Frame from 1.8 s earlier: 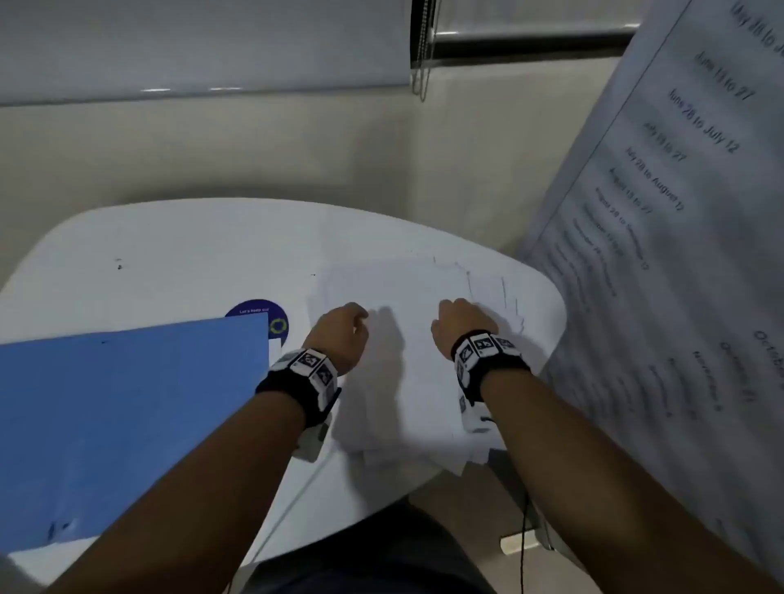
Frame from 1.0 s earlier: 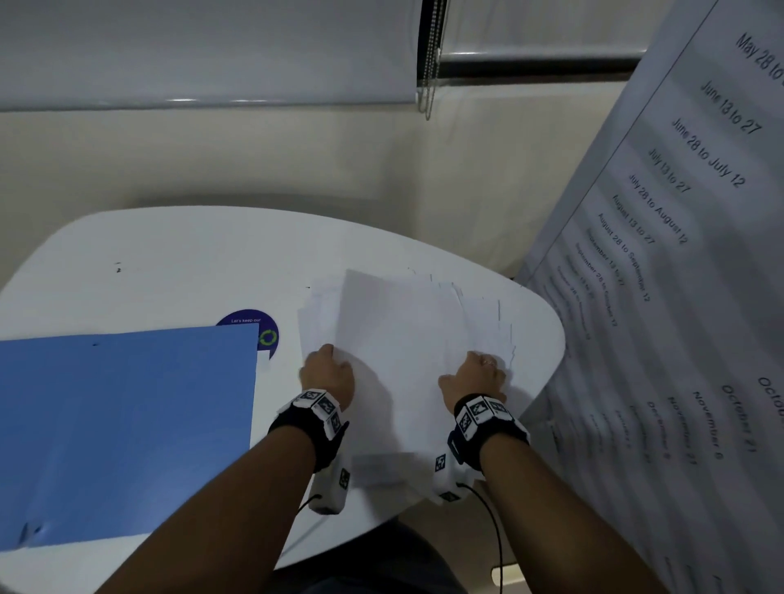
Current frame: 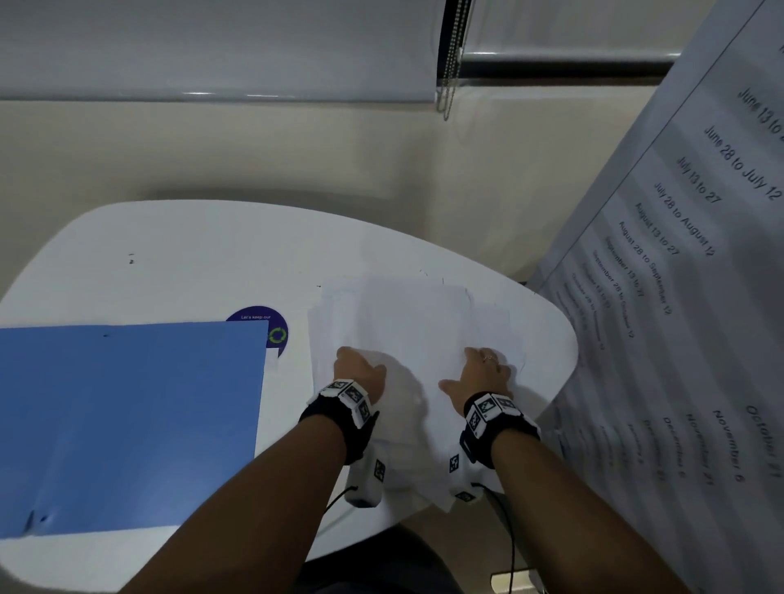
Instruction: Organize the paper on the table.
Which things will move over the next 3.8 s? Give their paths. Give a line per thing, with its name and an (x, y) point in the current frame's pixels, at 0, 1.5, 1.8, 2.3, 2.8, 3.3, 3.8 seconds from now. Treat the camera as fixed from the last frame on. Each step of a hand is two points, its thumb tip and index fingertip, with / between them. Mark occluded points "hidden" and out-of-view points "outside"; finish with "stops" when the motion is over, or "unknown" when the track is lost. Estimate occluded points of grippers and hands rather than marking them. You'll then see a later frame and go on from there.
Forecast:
stack of white paper: (410, 377) (401, 355) (383, 286) (355, 310) (355, 317) (369, 300) (320, 327)
left hand: (383, 366)/(350, 355) (351, 349)/(343, 339) (341, 311)/(331, 286) (328, 315)/(316, 289) (331, 314)/(321, 300) (334, 314)/(329, 307) (285, 331)/(279, 344)
right hand: (443, 383)/(471, 351) (431, 363)/(472, 332) (418, 299)/(435, 279) (385, 311)/(418, 282) (375, 322)/(403, 298) (404, 312)/(413, 304) (430, 372)/(478, 346)

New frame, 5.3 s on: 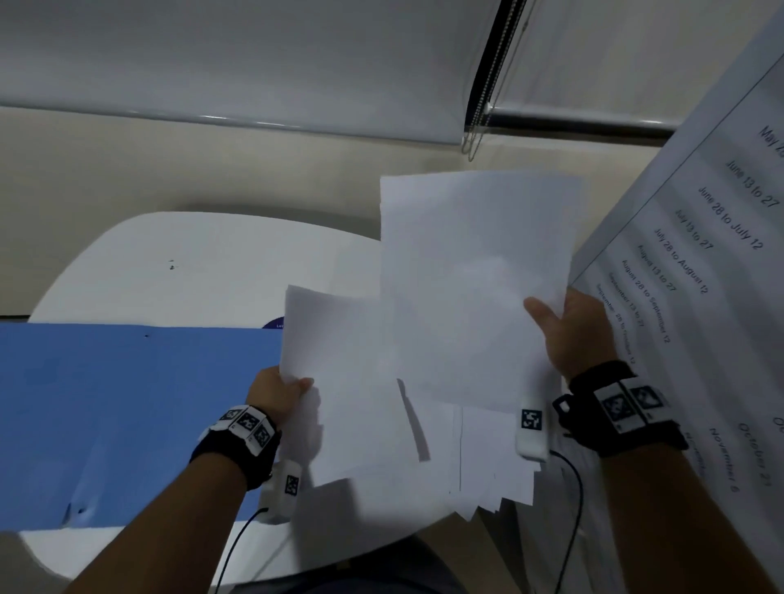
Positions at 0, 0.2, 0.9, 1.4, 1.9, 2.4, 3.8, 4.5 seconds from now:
stack of white paper: (349, 386) (339, 388) (375, 396) (409, 306) (411, 329) (407, 328) (406, 322) (409, 334)
bunch of white sheets: (475, 290) (434, 321) hidden hidden hidden hidden hidden hidden
left hand: (309, 377)/(300, 380) (323, 379)/(319, 378) (330, 384)/(325, 371) (356, 326)/(349, 311) (366, 324)/(347, 299) (329, 259)/(340, 263) (376, 315)/(361, 294) (376, 327)/(367, 309)
right hand: (529, 299)/(529, 302) (491, 316)/(491, 315) (415, 383)/(438, 366) (438, 325)/(452, 307) (442, 330)/(473, 288) (477, 282)/(469, 277) (423, 349)/(444, 330) (463, 291)/(469, 296)

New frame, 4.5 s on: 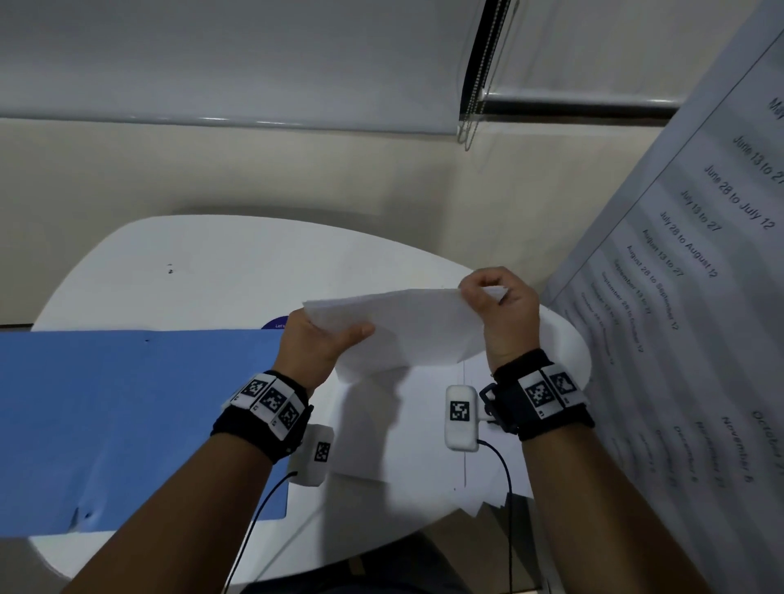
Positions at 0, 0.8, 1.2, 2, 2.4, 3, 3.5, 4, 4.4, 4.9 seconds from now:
stack of white paper: (404, 331) (404, 322) (320, 354) (305, 352) (317, 348) (304, 372) (331, 389) (372, 403) (362, 378) (358, 364)
bunch of white sheets: hidden hidden (450, 384) (447, 387) (448, 383) (461, 335) (408, 372) hidden hidden hidden
left hand: (370, 325)/(361, 306) (362, 321)/(361, 322) (285, 340)/(275, 356) (269, 340)/(264, 345) (285, 335)/(279, 341) (265, 349)/(256, 357) (326, 353)/(323, 367) (325, 375)/(315, 365) (316, 358)/(310, 342) (316, 347)/(307, 343)
right hand: (457, 285)/(464, 289) (428, 323)/(443, 312) (423, 390)/(478, 372) (481, 389)/(501, 383) (480, 369)/(484, 364) (532, 300)/(541, 293) (467, 323)/(472, 322) (421, 350)/(437, 339) (404, 355)/(419, 335) (448, 326)/(446, 345)

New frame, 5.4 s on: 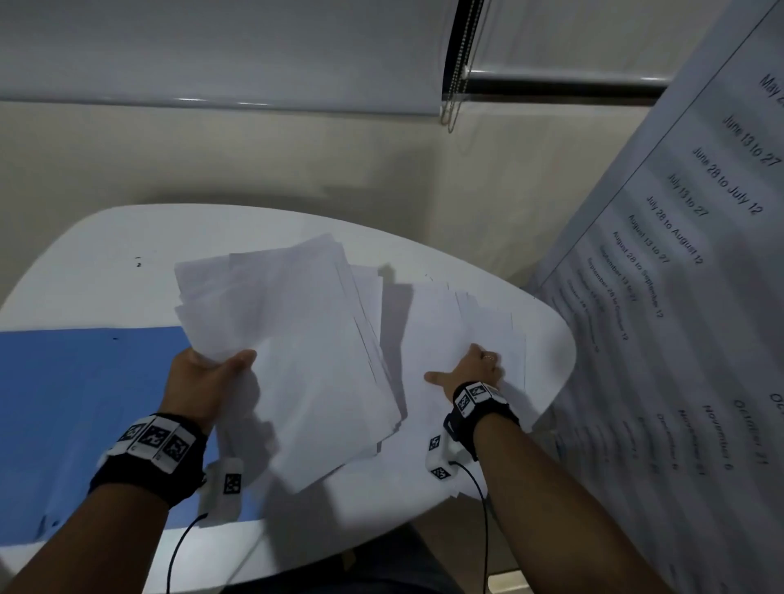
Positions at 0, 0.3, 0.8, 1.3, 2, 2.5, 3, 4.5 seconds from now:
stack of white paper: (294, 361) (284, 359) (286, 359) (281, 354) (284, 354) (336, 382) (365, 393) (375, 312)
bunch of white sheets: (441, 367) (441, 367) (441, 367) (441, 367) (437, 337) (443, 304) hidden hidden
left hand: (251, 353)/(243, 349) (239, 352)/(234, 349) (246, 352)/(238, 348) (240, 346)/(232, 346) (239, 340)/(235, 343) (319, 345)/(300, 370) (322, 378)/(309, 367) (333, 326)/(319, 309)
right hand: (424, 378)/(480, 348) (455, 378)/(527, 371) (471, 370)/(484, 341) (465, 316)/(481, 306) (474, 311)/(479, 325) (511, 266)/(515, 291) (428, 349)/(435, 365) (414, 317)/(449, 278)

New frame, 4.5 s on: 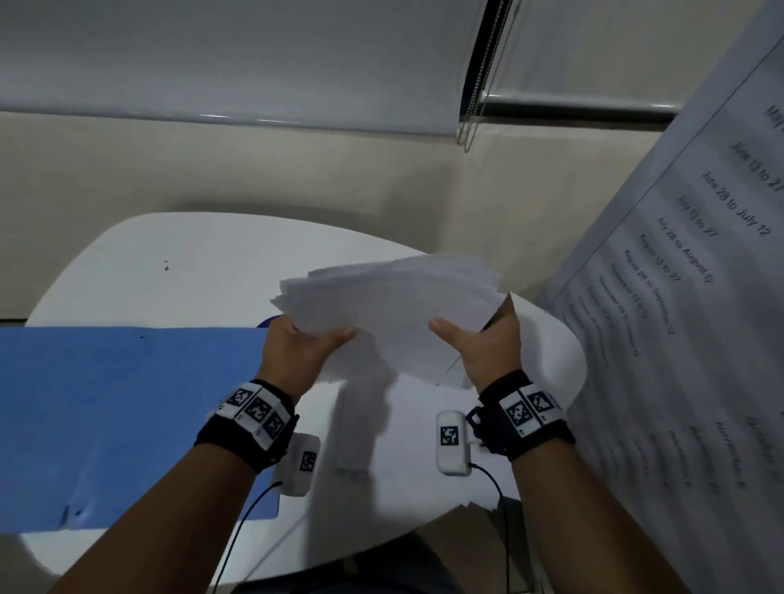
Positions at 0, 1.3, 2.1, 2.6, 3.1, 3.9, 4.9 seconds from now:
stack of white paper: (394, 318) (400, 329) (397, 327) (402, 324) (401, 324) (399, 326) (347, 367)
left hand: (354, 330)/(341, 314) (368, 322)/(342, 294) (365, 317)/(345, 295) (368, 318)/(357, 298) (364, 311)/(353, 292) (356, 324)/(350, 318) (303, 360)/(304, 354)
right hand: (432, 324)/(466, 288) (439, 295)/(456, 282) (429, 309)/(448, 278) (466, 290)/(458, 293) (441, 298)/(460, 288) (428, 334)/(440, 325) (460, 390)/(498, 384)

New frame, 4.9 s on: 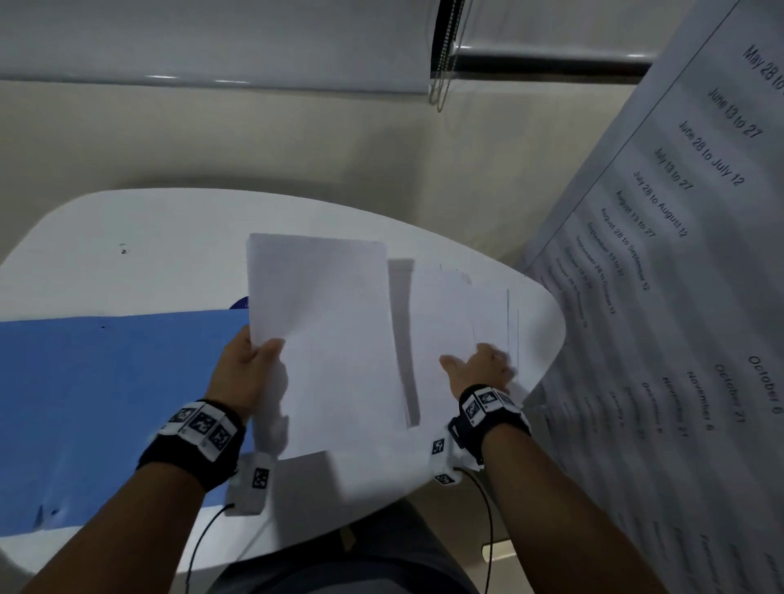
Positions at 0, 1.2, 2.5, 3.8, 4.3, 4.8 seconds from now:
stack of white paper: (327, 343) (246, 330) (353, 401) (348, 359) (357, 285) (352, 303)
bunch of white sheets: (441, 349) (386, 352) (396, 248) hidden hidden hidden
left hand: (279, 339)/(281, 333) (189, 341)/(194, 338) (309, 351)/(314, 352) (305, 355)/(297, 351) (295, 314)/(271, 274) (293, 296)/(270, 270)
right hand: (444, 358)/(481, 350) (397, 376)/(437, 351) (466, 271)/(471, 254) (390, 354)/(415, 327) (387, 299)/(405, 271) (418, 243)/(419, 228)

